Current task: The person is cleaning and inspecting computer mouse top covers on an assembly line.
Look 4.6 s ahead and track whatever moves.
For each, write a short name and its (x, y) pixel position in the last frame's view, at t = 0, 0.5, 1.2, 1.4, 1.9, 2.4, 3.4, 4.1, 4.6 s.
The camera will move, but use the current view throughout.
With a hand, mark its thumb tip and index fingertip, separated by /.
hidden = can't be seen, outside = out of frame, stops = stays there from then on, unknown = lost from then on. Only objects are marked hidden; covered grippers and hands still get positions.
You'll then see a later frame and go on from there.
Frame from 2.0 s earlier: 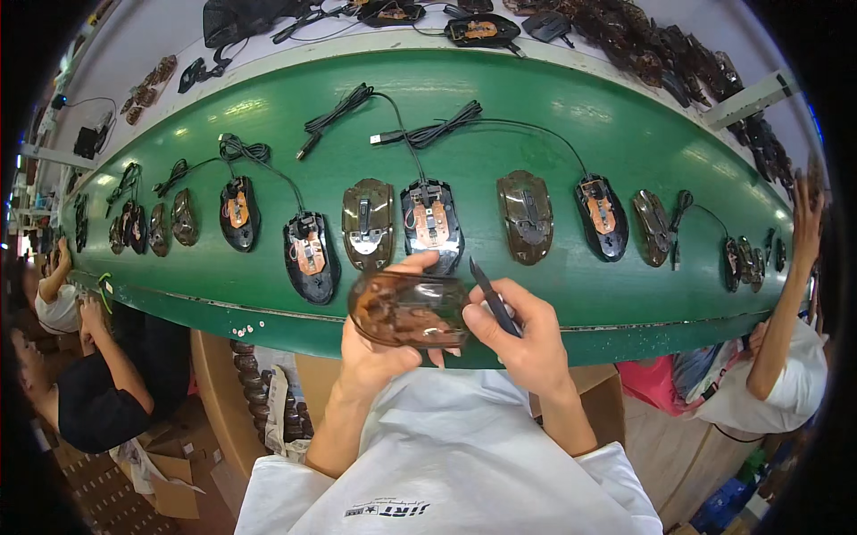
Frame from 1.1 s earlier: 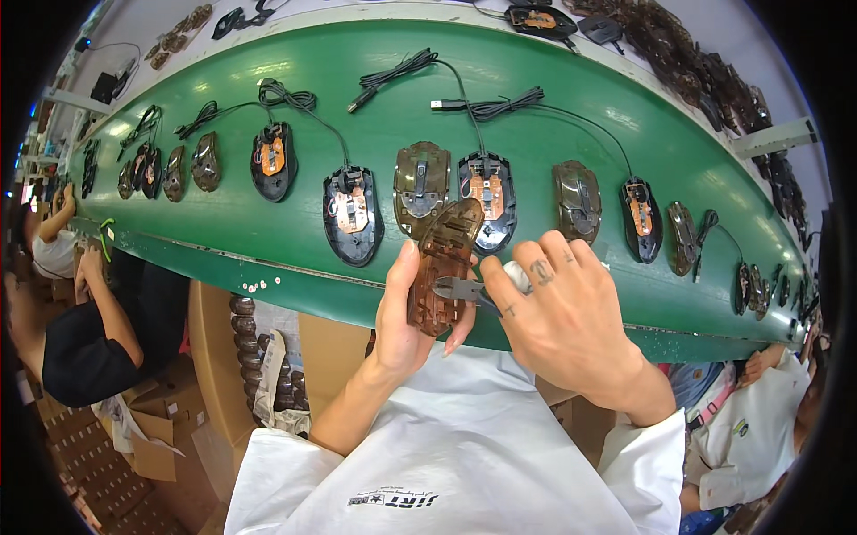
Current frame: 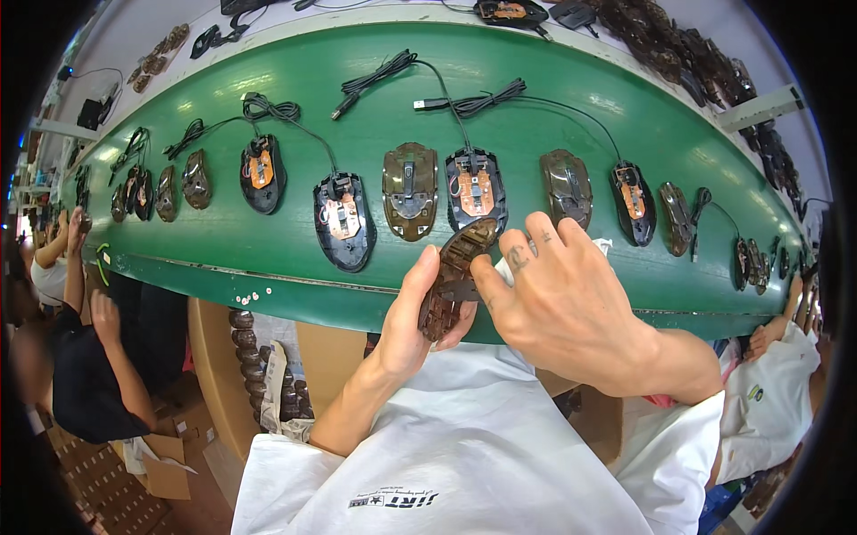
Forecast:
translucent brown mouse cover: (453, 277) (451, 278) (437, 264) (438, 256) (430, 262) (439, 269) (424, 267) (409, 256) (407, 257)
blue-handled cutting pliers: (467, 290) (469, 292) (463, 284) (463, 278) (462, 287) (458, 284) (447, 282) (451, 284) (439, 276)
left hand: (425, 244)/(475, 278) (425, 250)/(478, 282) (396, 239)/(469, 252) (400, 231)/(467, 258) (399, 233)/(462, 258) (403, 233)/(463, 261) (391, 236)/(450, 260) (367, 225)/(451, 243) (357, 229)/(432, 236)
right hand: (517, 280)/(510, 259) (519, 283)/(510, 261) (503, 279)/(495, 259) (506, 285)/(496, 267) (497, 294)/(486, 268) (501, 277)/(491, 252) (495, 275)/(484, 248) (490, 300)/(473, 262) (485, 280)/(471, 248)

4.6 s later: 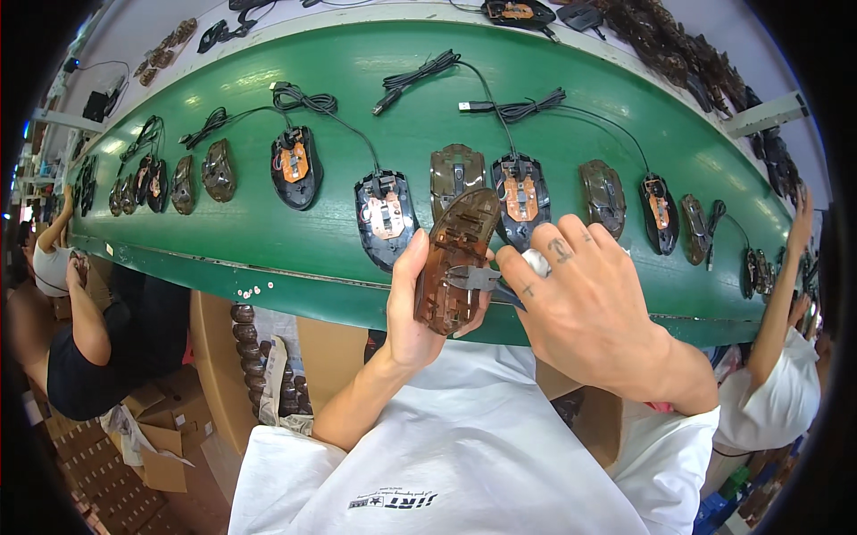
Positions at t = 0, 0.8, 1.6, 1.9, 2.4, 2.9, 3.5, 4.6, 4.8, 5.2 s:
translucent brown mouse cover: (455, 261) (444, 260) (439, 250) (419, 250) (409, 262) (370, 256) (153, 260) (137, 264) stops
blue-handled cutting pliers: (487, 281) (472, 285) (466, 276) (473, 283) (503, 298) (446, 297) (434, 287) stops
left hand: (405, 232)/(478, 241) (399, 229)/(473, 234) (395, 221)/(473, 249) (383, 223)/(461, 249) (363, 236)/(456, 252) (335, 239)/(402, 237) (151, 244)/(145, 277) (207, 185)/(195, 194) (240, 136)/(212, 162) (150, 195)/(159, 205)
right hand: (531, 285)/(520, 253) (523, 285)/(501, 250) (506, 264)/(495, 245) (513, 266)/(493, 248) (538, 302)/(522, 265) (483, 304)/(456, 272) (448, 298)/(434, 271) (443, 294)/(436, 274) (437, 291)/(432, 266) (443, 296)/(438, 270)

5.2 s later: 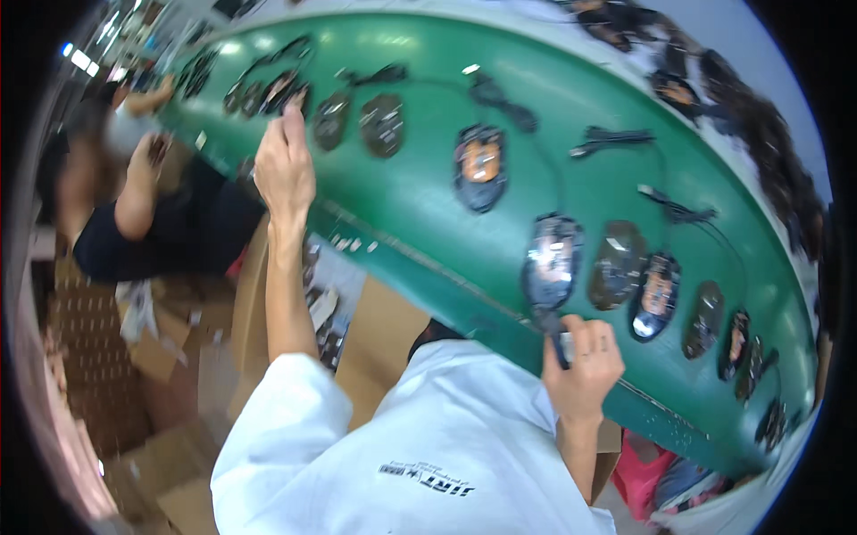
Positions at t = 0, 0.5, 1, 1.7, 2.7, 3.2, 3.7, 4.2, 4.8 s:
translucent brown mouse cover: hidden hidden (322, 333) (281, 236) (389, 244) (512, 306) (504, 303) (504, 293) (494, 282)
blue-handled cutting pliers: (556, 336) (573, 337) (581, 336) (566, 333) (561, 332) (556, 322) (532, 299) (519, 294) (505, 293)
left hand: (297, 116)/(296, 129) (306, 328)/(313, 325) (325, 310)/(327, 306) (275, 252)/(269, 239) (394, 267)/(406, 198) (488, 239)/(564, 273) (466, 237)/(551, 269) (459, 245)/(538, 256) (443, 236)/(522, 247)
right hand: (554, 342)/(565, 320) (566, 333)/(573, 313) (573, 332)/(580, 311) (559, 338)/(566, 318) (555, 333)/(568, 308) (584, 338)/(584, 296) (564, 314)/(561, 271) (563, 316)/(562, 277) (555, 313)/(556, 282)

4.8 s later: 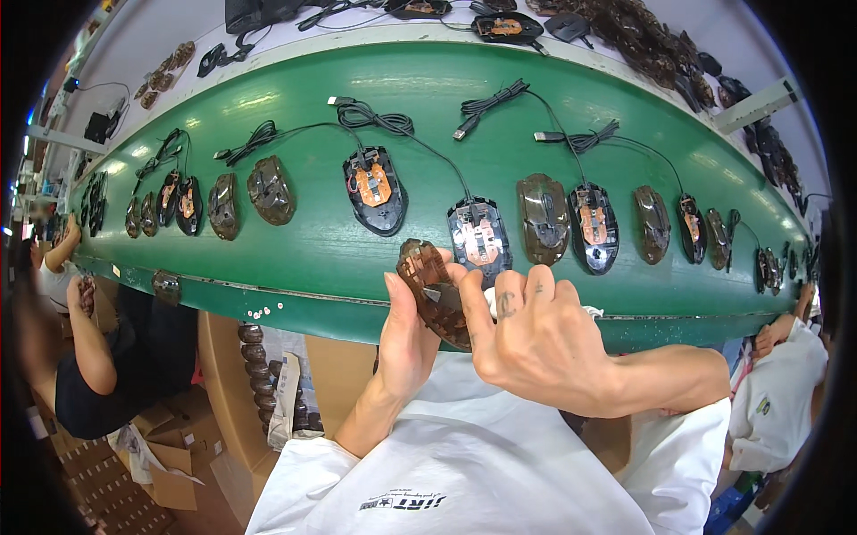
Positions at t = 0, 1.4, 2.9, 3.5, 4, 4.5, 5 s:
translucent brown mouse cover: (435, 292) (417, 278) (435, 290) (417, 285) (413, 274) (401, 277) (395, 277)
blue-handled cutting pliers: (450, 297) (456, 302) (454, 301) (443, 304) (440, 295) (432, 295) (422, 297)
left hand: (367, 272)/(447, 246) (362, 243)/(445, 245) (406, 234)/(479, 257) (372, 240)/(448, 245) (373, 235)/(440, 249) (365, 234)/(432, 253) (358, 233)/(427, 253)
right hand: (506, 291)/(492, 264) (489, 294)/(471, 265) (513, 296)/(504, 276) (487, 292)/(474, 265) (486, 291)/(471, 270) (472, 290)/(451, 269) (470, 279)/(447, 264)

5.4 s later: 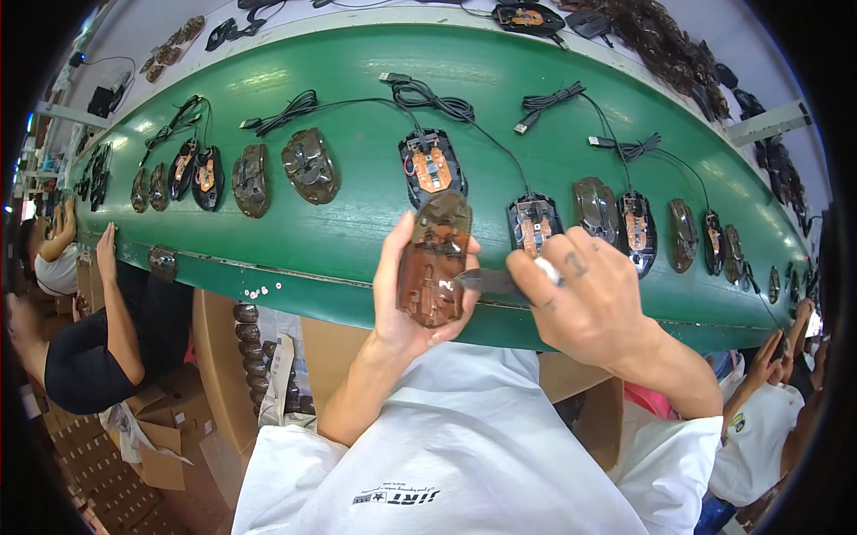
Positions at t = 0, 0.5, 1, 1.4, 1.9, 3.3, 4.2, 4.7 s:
translucent brown mouse cover: (435, 259) (428, 274) (455, 288) (459, 302) (447, 287) (431, 277) (411, 261) (421, 275)
blue-handled cutting pliers: (495, 282) (519, 304) (476, 306) (474, 313) (464, 306) (450, 299) (436, 281) (427, 288)
left hand: (401, 216)/(478, 243) (387, 227)/(470, 254) (414, 235)/(481, 253) (442, 242)/(492, 290) (419, 227)/(483, 265) (390, 227)/(467, 249) (371, 212)/(443, 235) (397, 220)/(455, 264)
right hand: (537, 270)/(519, 252) (562, 314)/(547, 274) (527, 302)/(509, 268) (532, 308)/(517, 279) (528, 310)/(506, 282) (503, 288)/(482, 259) (480, 278)/(466, 250) (481, 285)/(476, 262)

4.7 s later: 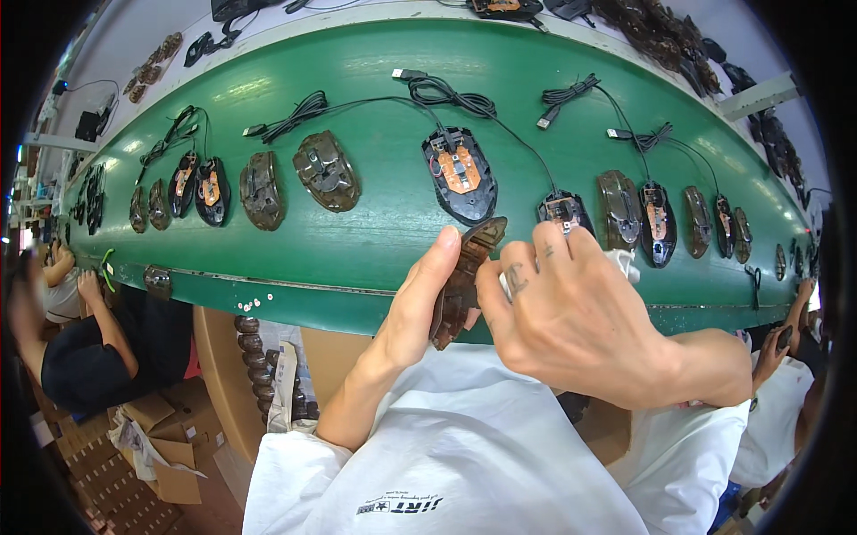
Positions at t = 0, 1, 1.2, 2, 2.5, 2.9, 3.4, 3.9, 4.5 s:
translucent brown mouse cover: (461, 281) (196, 286) (189, 300) (156, 265) (130, 273) stops
blue-handled cutting pliers: (471, 296) (482, 294) (480, 291) (486, 282) (493, 272) (482, 267) (476, 319) (479, 328) (511, 249)
open cardboard box of mouse covers: (272, 374) (272, 374) (272, 374) (272, 374) (272, 374) (269, 383) (278, 406) (257, 394) (275, 379)
left hand: (437, 227)/(495, 267) (188, 267)/(193, 291) (185, 282)/(192, 308) (148, 247)/(138, 260) (115, 260)/(129, 266) (321, 330)/(302, 337) (335, 322)/(322, 315) (308, 327)/(316, 309) (319, 336)/(311, 344)
right hand: (525, 288)/(520, 265) (488, 307)/(475, 286) (488, 296)/(479, 276) (485, 287)/(484, 268) (494, 280)/(495, 262) (481, 271)/(480, 253) (477, 317)/(474, 295) (476, 318)/(478, 299) (498, 255)/(510, 232)

